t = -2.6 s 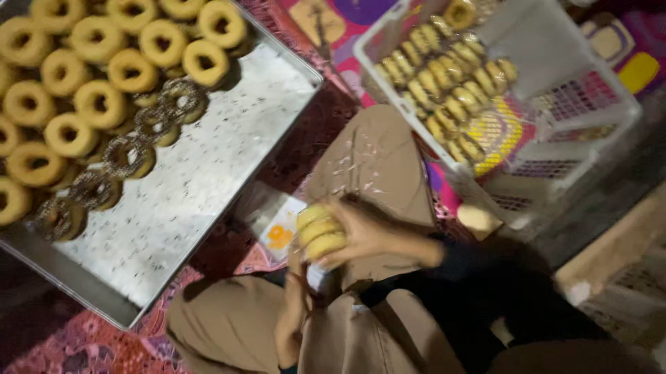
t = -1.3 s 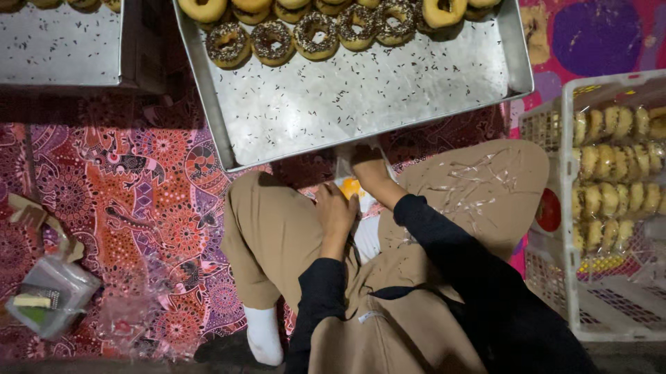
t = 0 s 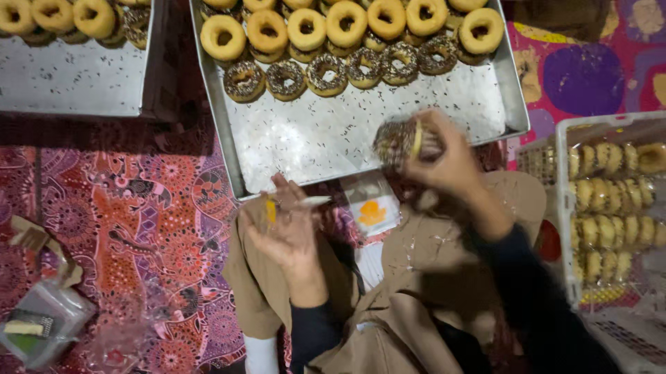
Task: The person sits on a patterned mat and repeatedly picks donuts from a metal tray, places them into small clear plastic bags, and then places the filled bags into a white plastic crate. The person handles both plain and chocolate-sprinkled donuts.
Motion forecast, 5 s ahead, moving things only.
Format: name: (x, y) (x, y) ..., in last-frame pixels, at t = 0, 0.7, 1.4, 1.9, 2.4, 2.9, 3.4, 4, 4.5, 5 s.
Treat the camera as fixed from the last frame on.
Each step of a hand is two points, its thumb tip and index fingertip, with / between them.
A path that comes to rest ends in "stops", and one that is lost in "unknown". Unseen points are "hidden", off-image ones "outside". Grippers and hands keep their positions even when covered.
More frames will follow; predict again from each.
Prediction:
chocolate-sprinkled donut: (404, 143) (398, 290) (432, 357) (408, 345) (387, 317) (400, 340) (374, 346) (339, 293) (290, 265) (304, 233)
clear printed plastic bag: (289, 210) (386, 280) (445, 358) (417, 341) (394, 317) (407, 342) (374, 346) (338, 279) (296, 265) (307, 233)
left hand: (242, 214)/(262, 195) (350, 263)/(320, 241) (411, 353)/(413, 339) (404, 342)/(398, 333) (385, 324)/(385, 315) (393, 333)/(382, 333) (345, 311)/(344, 304) (305, 246)/(304, 249) (272, 273)/(274, 282) (318, 205)/(309, 212)
right hand: (410, 164)/(417, 124) (398, 299)/(391, 285) (485, 269)/(454, 267) (429, 168)/(459, 168) (438, 209)/(450, 189) (403, 339)/(402, 326) (488, 194)/(489, 183) (347, 232)/(337, 229) (333, 252)/(330, 254) (362, 197)/(355, 182)

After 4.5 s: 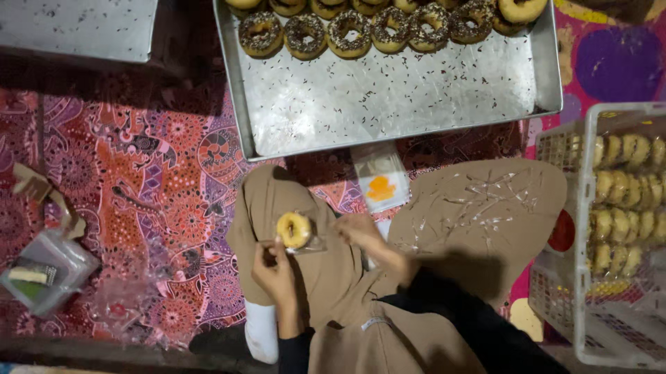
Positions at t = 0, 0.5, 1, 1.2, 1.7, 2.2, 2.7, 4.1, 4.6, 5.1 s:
chocolate-sprinkled donut: (295, 230) (312, 198) (329, 167) stops
clear printed plastic bag: (300, 230) (314, 198) (329, 167) stops
chocolate-sprinkled donut: (520, 7) (520, 7) (520, 7) (520, 7) outside (355, 188) (427, 330) (383, 270) (394, 269) (346, 298)
clear printed plastic bag: hidden (373, 187) (411, 171) (413, 172) (297, 181) (350, 183) (415, 300) (384, 256) (397, 259) (344, 290)
left hand: (276, 236)/(277, 245) (325, 175)/(315, 181) (429, 211)/(439, 196) (392, 187)/(389, 160) (260, 170)/(280, 160) (327, 186)/(329, 152) (397, 267)/(414, 265) (400, 295)/(391, 286) (405, 315)/(398, 316) (315, 267)/(325, 261)
right hand: (337, 222)/(334, 225) (370, 171)/(365, 155) (410, 207)/(405, 180) (415, 229)/(414, 186) (497, 2)/outside (392, 213)/(384, 180) (435, 293)/(425, 281) (460, 175)/(479, 163) (419, 314)/(416, 295) (462, 195)/(468, 182)

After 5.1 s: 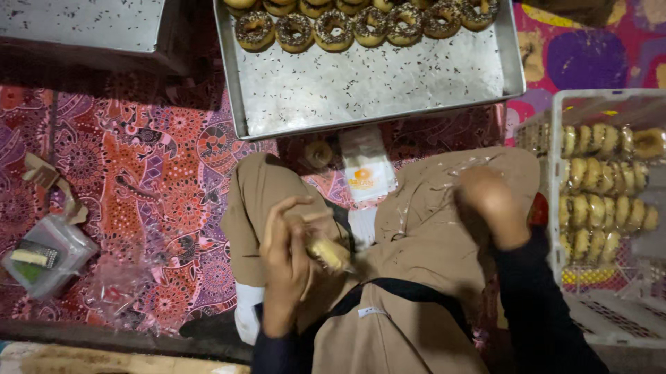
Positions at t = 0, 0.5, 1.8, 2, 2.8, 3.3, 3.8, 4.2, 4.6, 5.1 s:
chocolate-sprinkled donut: (329, 253) (296, 194) hidden hidden (316, 153) stops
clear printed plastic bag: (329, 253) (299, 197) hidden hidden (316, 153) stops
chocolate-sprinkled donut: (478, 10) (478, 10) (478, 10) (474, 13) (478, 39) (392, 150) (329, 182) (341, 184) (342, 202) (344, 234)
clear printed plastic bag: hidden hidden (313, 157) (303, 154) (296, 176) (312, 153) (323, 177) (339, 184) (384, 235) (346, 232)
left hand: (298, 217)/(308, 215) (279, 199)/(276, 205) (281, 150)/(283, 139) (269, 147)/(276, 132) (268, 170)/(278, 158) (278, 151)/(294, 136) (308, 165)/(304, 135) (329, 187)/(313, 166) (373, 247)/(372, 235) (335, 228)/(333, 221)
right hand: (438, 173)/(444, 162) (318, 201)/(316, 209) (462, 47)/outside (470, 32)/outside (469, 74)/(488, 28) (401, 183)/(402, 128) (357, 196)/(352, 172) (363, 212)/(361, 196) (414, 229)/(401, 206) (458, 172)/(453, 152)

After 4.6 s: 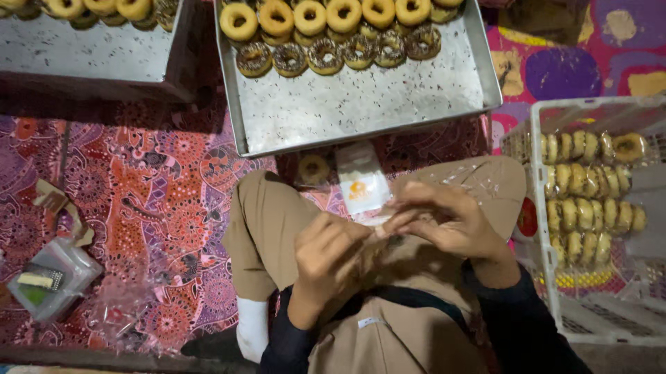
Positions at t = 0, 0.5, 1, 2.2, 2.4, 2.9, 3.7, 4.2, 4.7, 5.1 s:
chocolate-sprinkled donut: (335, 203) (336, 230) (296, 218) outside (646, 249) hidden hidden hidden hidden hidden
clear printed plastic bag: (373, 231) (338, 230) (299, 220) outside (645, 250) hidden hidden hidden hidden hidden
chocolate-sprinkled donut: (421, 43) (421, 43) (421, 43) (421, 43) (421, 43) (421, 43) (421, 43) (421, 43) (370, 169) (348, 184)
clear printed plastic bag: hidden hidden hidden hidden hidden hidden (379, 169) (298, 165) (324, 156) (345, 186)
left hand: (364, 245)/(362, 233) (327, 226)/(325, 220) (278, 220)/(276, 228) (403, 220)/(408, 207) (371, 212)/(380, 203) (346, 214)/(334, 203) (394, 200)/(401, 184) (266, 154)/(275, 150) (299, 146)/(313, 140) (334, 189)/(312, 165)
right hand: (398, 223)/(386, 202) (445, 180)/(440, 161) (313, 221)/(311, 227) (651, 254)/outside (623, 250)/outside (609, 198)/(640, 180) (383, 207)/(380, 194) (427, 76)/(444, 40) (377, 187)/(390, 159) (381, 194)/(382, 178)

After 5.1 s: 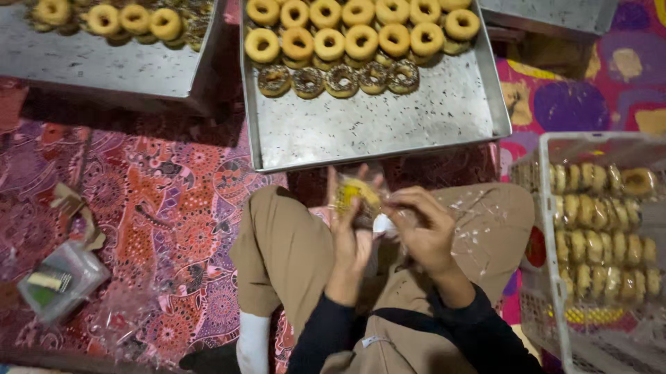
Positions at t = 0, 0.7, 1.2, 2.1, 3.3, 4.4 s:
chocolate-sprinkled donut: (359, 196) (352, 239) (322, 230) (330, 184) stops
clear printed plastic bag: (357, 197) (364, 238) (324, 222) (330, 184) stops
chocolate-sprinkled donut: (403, 77) (403, 77) (403, 77) (403, 77) (344, 190) (349, 252)
clear printed plastic bag: hidden hidden hidden (363, 193) (342, 174) (352, 243)
left hand: (346, 200)/(326, 177) (370, 278)/(371, 254) (297, 202)/(297, 203) (367, 199)/(370, 202) (319, 175)/(330, 149) (325, 219)/(327, 214)
right hand: (390, 206)/(392, 192) (396, 283)/(389, 263) (345, 234)/(335, 203) (371, 221)/(368, 220) (363, 210)/(368, 175) (417, 246)/(404, 231)

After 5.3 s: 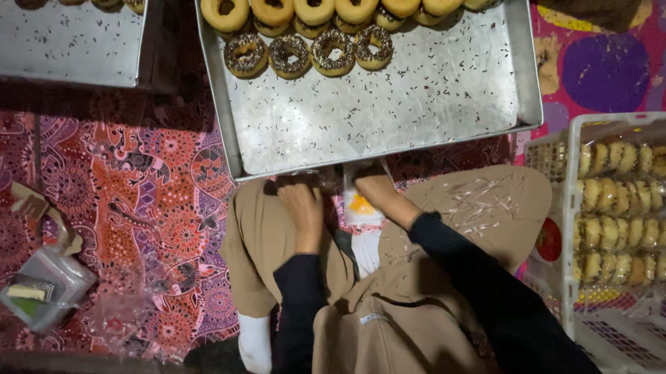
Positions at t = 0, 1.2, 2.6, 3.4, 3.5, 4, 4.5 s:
chocolate-sprinkled donut: (373, 48) (339, 188) outside (343, 351) (314, 350) (290, 256) hidden
clear printed plastic bag: (363, 199) (317, 183) (407, 351) (342, 328) (319, 334) (296, 257) hidden
left hand: (315, 187)/(305, 190) (289, 185)/(300, 155) (389, 372)/(375, 318) (336, 352)/(321, 346) (281, 306)/(287, 300) (273, 259)/(272, 264) (311, 187)/(294, 184)
right hand: (361, 193)/(362, 187) (355, 218)/(362, 178) (428, 342)/(406, 343) (441, 256)/(433, 227) (437, 260)/(426, 228) (321, 243)/(326, 249) (317, 187)/(327, 180)

